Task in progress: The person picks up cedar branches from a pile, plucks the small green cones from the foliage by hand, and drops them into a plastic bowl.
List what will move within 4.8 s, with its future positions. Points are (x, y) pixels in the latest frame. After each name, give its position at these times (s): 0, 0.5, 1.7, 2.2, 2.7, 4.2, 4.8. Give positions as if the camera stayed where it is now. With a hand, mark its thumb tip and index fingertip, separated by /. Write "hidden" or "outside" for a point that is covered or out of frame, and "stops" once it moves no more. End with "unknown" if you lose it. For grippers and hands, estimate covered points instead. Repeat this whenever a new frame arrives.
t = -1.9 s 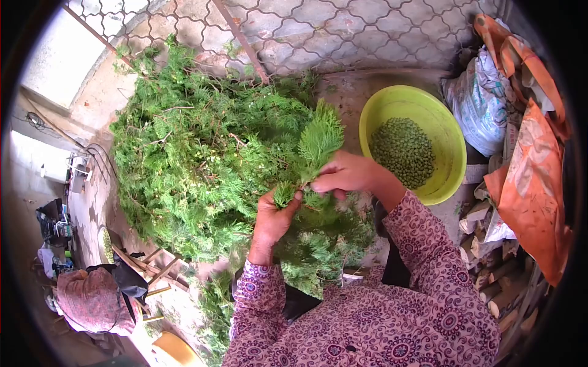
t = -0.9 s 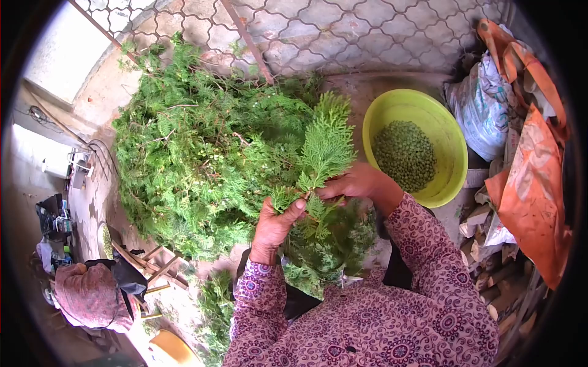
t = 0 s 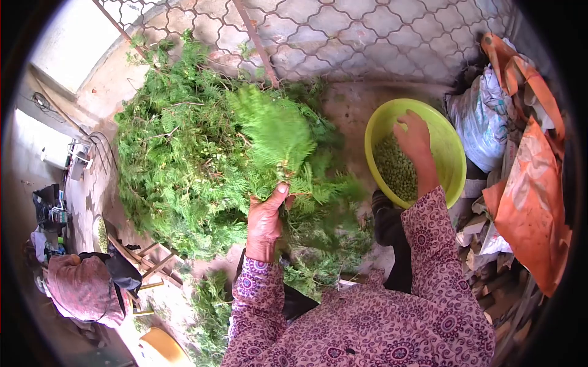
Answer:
leafy cedar branch: (287, 176) (309, 186) (317, 190) (317, 189) (319, 188) (319, 191) (318, 200)
left hand: (284, 187)/(278, 178) (301, 192)/(299, 185) (299, 204)/(304, 188) (304, 202)/(304, 189) (303, 204)/(305, 190) (313, 197)/(312, 191) (312, 209)/(313, 197)
right hand: (398, 122)/(405, 114) (334, 150)/(332, 141) (332, 185)/(332, 179) (333, 182)/(325, 174) (344, 150)/(340, 148) (327, 188)/(327, 180) (326, 190)/(330, 189)

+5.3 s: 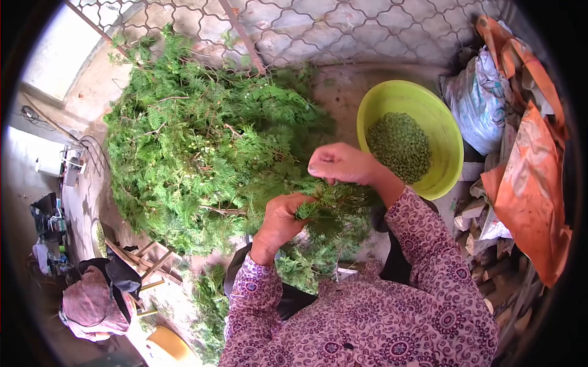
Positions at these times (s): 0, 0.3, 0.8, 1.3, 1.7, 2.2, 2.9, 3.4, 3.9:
leafy cedar branch: (322, 206) (322, 209) (322, 210) (323, 200) (255, 173) (212, 191) (237, 189) (240, 189) (243, 190)
left hand: (310, 215)/(314, 201) (308, 216)/(312, 202) (309, 218)/(312, 205) (308, 206)/(310, 199) (243, 184)/(240, 174) (186, 194)/(194, 188) (207, 184)/(217, 177) (216, 187)/(225, 180) (232, 214)/(221, 177)
right hand: (312, 169)/(315, 174) (314, 197)/(317, 197) (316, 202)/(315, 200) (314, 175)/(314, 176) (406, 96)/(406, 91) (392, 110)/(396, 101) (309, 198)/(299, 176) (298, 214)/(286, 201) (298, 210)/(276, 197)

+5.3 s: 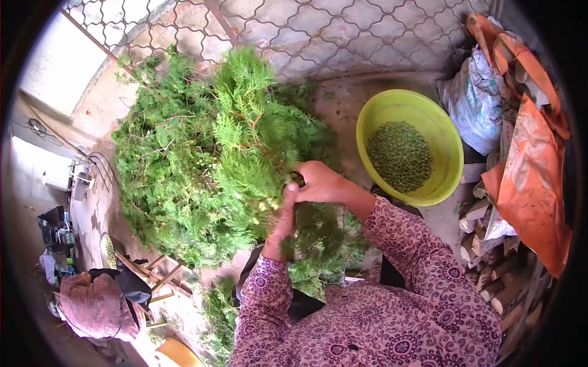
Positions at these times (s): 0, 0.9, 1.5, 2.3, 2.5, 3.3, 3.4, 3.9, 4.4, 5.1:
leafy cedar branch: (276, 174) (285, 174) (284, 182) (290, 187) (290, 186) (294, 182) (297, 183) (292, 180) stops
left hand: (289, 183)/(288, 174) (287, 188)/(287, 184) (290, 184)/(289, 177) (304, 188)/(295, 176) (304, 186)/(296, 175) (308, 188)/(300, 182) (310, 190)/(302, 183) (296, 185)/(290, 182) (298, 187)/(293, 181) (302, 185)/(296, 177)
right hand: (292, 192)/(291, 176) (283, 184)/(284, 173) (292, 172)/(295, 178) (293, 184)/(302, 172) (296, 180)/(304, 173) (306, 167)/(308, 158) (309, 155)/(312, 156) (324, 146)/(320, 148) (304, 186)/(312, 183) (316, 156)/(307, 155)

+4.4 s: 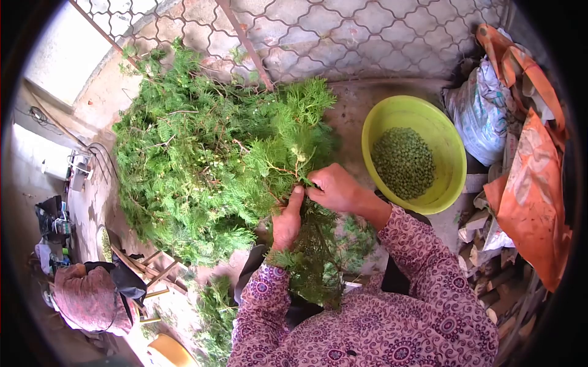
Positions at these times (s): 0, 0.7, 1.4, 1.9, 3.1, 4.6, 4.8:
leafy cedar branch: (297, 183) (297, 183) (311, 184) (298, 186) (310, 185) stops
left hand: (303, 191)/(298, 185) (307, 189)/(301, 181) (324, 191)/(315, 180) (302, 191)/(298, 183) (319, 189)/(316, 181) (314, 183)/(323, 186) (310, 184)/(319, 191)
right hand: (310, 191)/(318, 188) (325, 161)/(315, 160) (319, 158)/(320, 154) (398, 105)/(399, 94) (318, 167)/(316, 155) (318, 170)/(319, 164) (320, 159)/(320, 159)

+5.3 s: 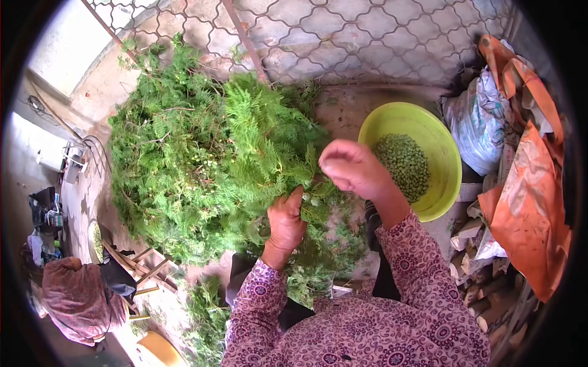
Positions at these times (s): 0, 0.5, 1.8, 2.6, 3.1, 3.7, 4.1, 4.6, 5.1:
leafy cedar branch: (285, 183) (290, 189) (291, 191) (280, 187) (284, 189) (274, 206) (271, 205) (265, 200) (264, 200)
left hand: (302, 209)/(303, 186) (301, 213)/(308, 190) (302, 211)/(308, 190) (291, 202)/(293, 183) (299, 199)/(297, 186) (248, 176)/(258, 174) (245, 174)/(254, 171) (244, 174)/(252, 170) (253, 178)/(262, 176)
right hand: (327, 168)/(325, 167) (317, 191)/(318, 180) (313, 203)/(317, 192) (330, 197)/(328, 196) (305, 196)/(306, 198) (394, 140)/(402, 124) (311, 237)/(301, 214) (276, 255)/(285, 245) (288, 236)/(287, 231)

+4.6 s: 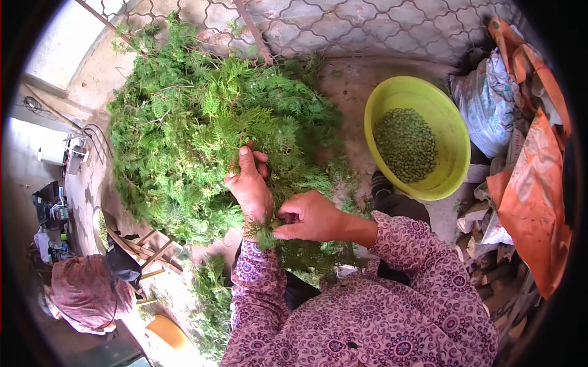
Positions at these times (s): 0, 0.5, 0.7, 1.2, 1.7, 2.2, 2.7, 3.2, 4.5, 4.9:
leafy cedar branch: (266, 174) (266, 173) (265, 173) (291, 173) (293, 172) (303, 176) (273, 191) (277, 221) (390, 142) (393, 153)
left hand: (244, 147)/(253, 142) (253, 151)/(263, 149) (250, 150)/(260, 147) (302, 185)/(295, 164) (313, 178)/(310, 163) (302, 191)/(303, 178) (229, 216)/(238, 219) (148, 237)/(162, 242) (347, 238)/(345, 231) (374, 242)/(371, 228)
right hand: (279, 234)/(289, 222) (292, 212)/(291, 207) (284, 221)/(283, 217) (313, 169)/(315, 169) (309, 166)/(311, 166) (309, 178)/(313, 182) (364, 234)/(359, 235) (396, 198)/(389, 171) (419, 183)/(409, 181) (414, 206)/(404, 210)

